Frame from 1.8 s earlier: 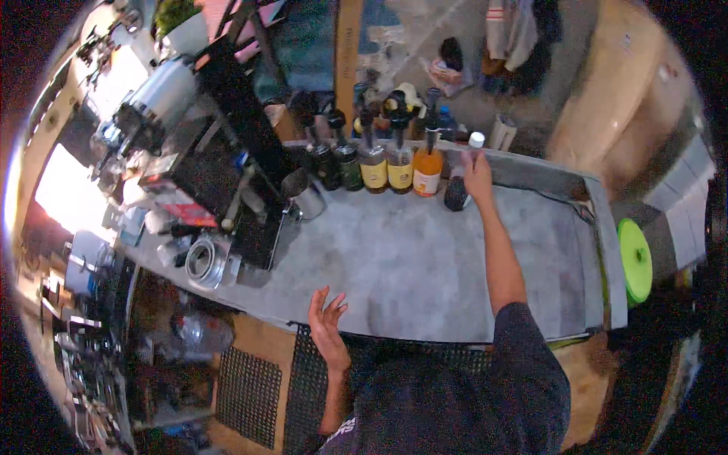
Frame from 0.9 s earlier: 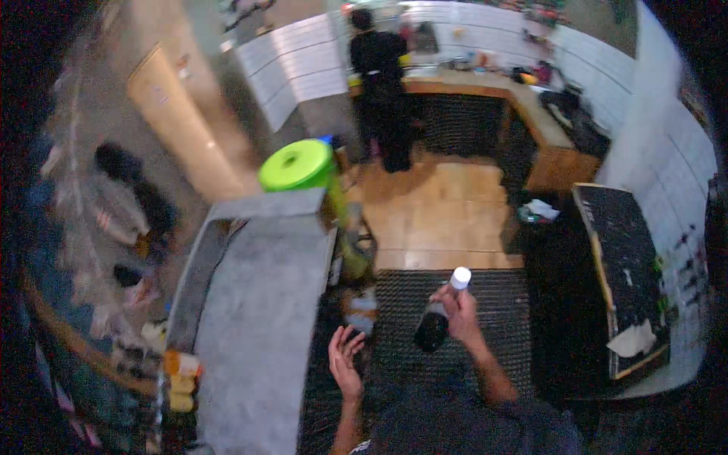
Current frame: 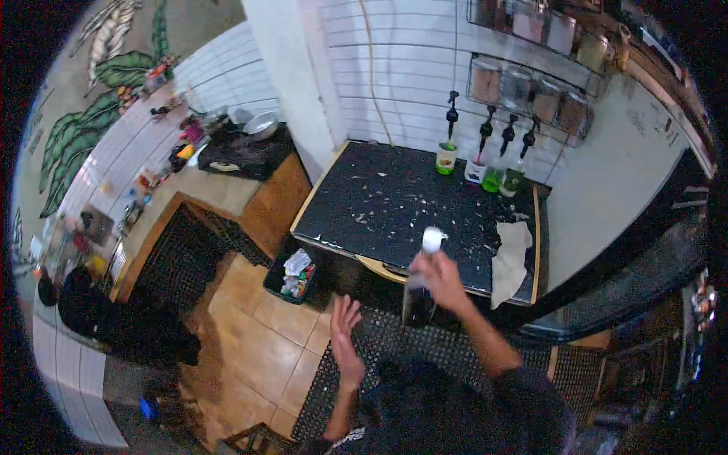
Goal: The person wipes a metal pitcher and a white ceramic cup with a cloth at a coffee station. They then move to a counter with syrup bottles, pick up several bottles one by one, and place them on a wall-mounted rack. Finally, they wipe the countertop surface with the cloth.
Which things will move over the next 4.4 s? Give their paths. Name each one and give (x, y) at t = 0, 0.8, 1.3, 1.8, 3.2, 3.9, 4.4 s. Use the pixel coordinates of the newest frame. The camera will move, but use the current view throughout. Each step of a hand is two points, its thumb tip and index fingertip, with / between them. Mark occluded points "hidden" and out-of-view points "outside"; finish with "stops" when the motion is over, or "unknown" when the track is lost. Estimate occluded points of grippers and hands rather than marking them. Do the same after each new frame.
white-capped bottle of dark syrup: (422, 287) (424, 153) hidden hidden hidden hidden (431, 148)
left hand: (340, 334)/(336, 301) (318, 251)/(309, 246) (342, 240)/(335, 234) (330, 410)/(311, 423) unknown
right hand: (417, 264)/(418, 261) (420, 130)/(428, 132) (392, 161)/(408, 144) (312, 354)/(288, 335) unknown

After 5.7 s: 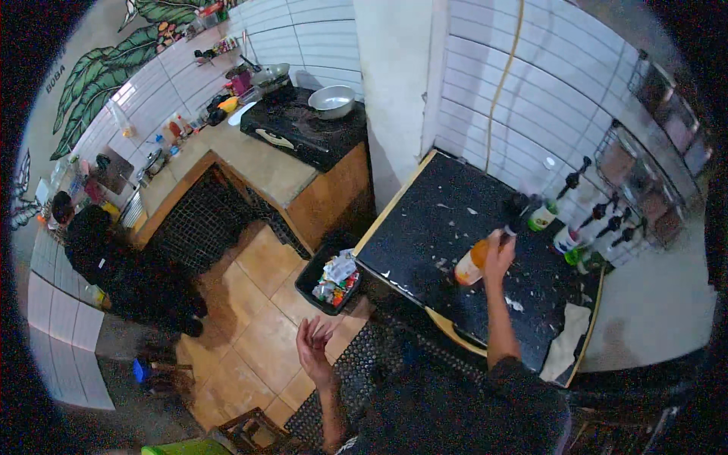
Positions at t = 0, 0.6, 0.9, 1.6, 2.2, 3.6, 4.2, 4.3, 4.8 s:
orange syrup pump bottle: (477, 260) (494, 187) (493, 186) hidden hidden hidden (495, 184) stops
left hand: (304, 340)/(304, 320) (359, 290)/(357, 272) (362, 300)/(352, 284) outside unknown
right hand: (493, 233)/(500, 233) (505, 159)/(514, 164) (498, 159)/(511, 161) (300, 409)/(284, 393) unknown

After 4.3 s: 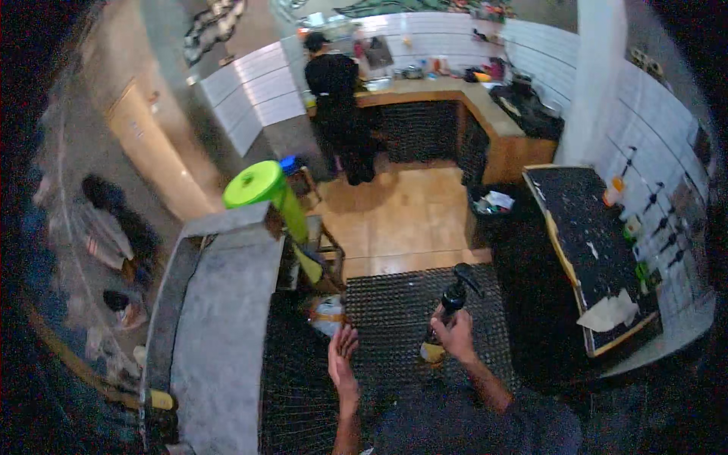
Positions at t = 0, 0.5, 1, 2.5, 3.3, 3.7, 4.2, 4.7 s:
yellow-label pump bottle: (437, 339) (523, 272) (563, 217) (599, 175) hidden hidden hidden hidden
left hand: (338, 358)/(337, 329) (446, 258)/(444, 247) (499, 168)/(498, 165) (514, 165)/(506, 163) (361, 380)/(338, 383) (292, 447)/(278, 447) outside outside
right hand: (431, 322)/(437, 313) (525, 256)/(531, 252) (569, 198)/(577, 205) (589, 166)/(602, 170) (421, 167)/(454, 284) (206, 248)/(243, 352) (142, 397)/(146, 400) (145, 388)/(146, 378)

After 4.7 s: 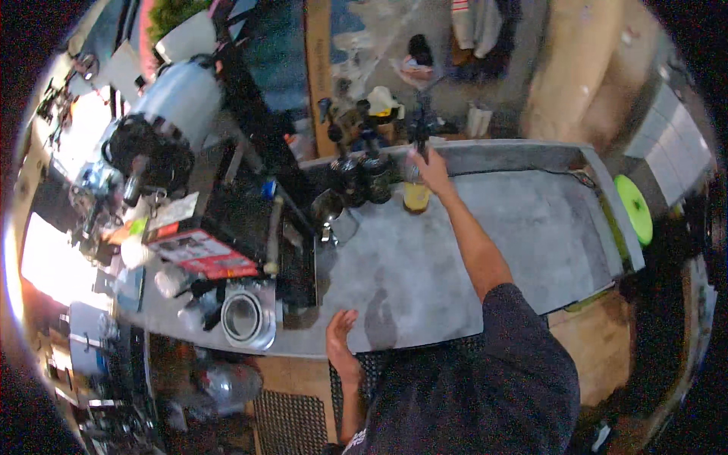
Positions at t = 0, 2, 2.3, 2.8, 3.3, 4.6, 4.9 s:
left hand: (329, 336)/(340, 312) (634, 444)/(629, 445) (639, 433)/(633, 434) unknown

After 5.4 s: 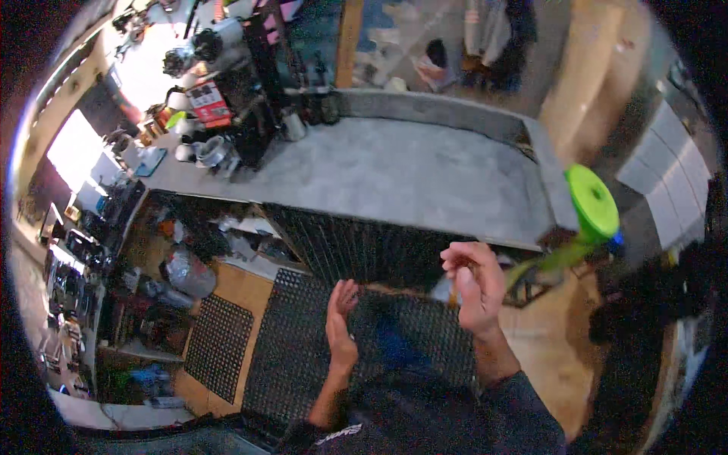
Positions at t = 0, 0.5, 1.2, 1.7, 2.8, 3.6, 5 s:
dark green-label pump bottle: (329, 106) (329, 106) (326, 109) (355, 145) (383, 452) outside hidden
left hand: (339, 309)/(341, 279) (275, 197)/(276, 191) (251, 182)/(261, 179) (284, 168)/(298, 168) (428, 438)/(442, 439) outside outside
right hand: (459, 267)/(452, 248) (344, 119)/(347, 110) (328, 89)/(337, 86) (352, 128)/(361, 135) outside outside unknown

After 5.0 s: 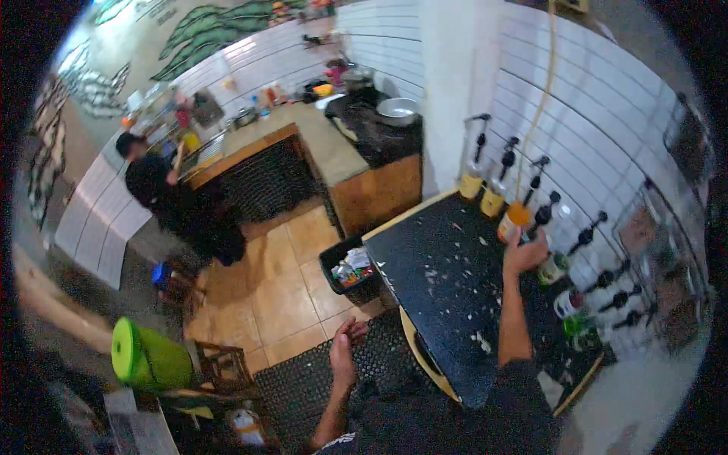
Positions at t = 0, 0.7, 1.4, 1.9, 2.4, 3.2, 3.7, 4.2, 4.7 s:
dark brown pump bottle: hidden hidden hidden hidden hidden outside outside outside (522, 354)
left hand: (341, 333)/(353, 319) (318, 364)/(319, 348) outside unknown
right hand: (521, 229)/(542, 232) (349, 324)/(349, 311) unknown

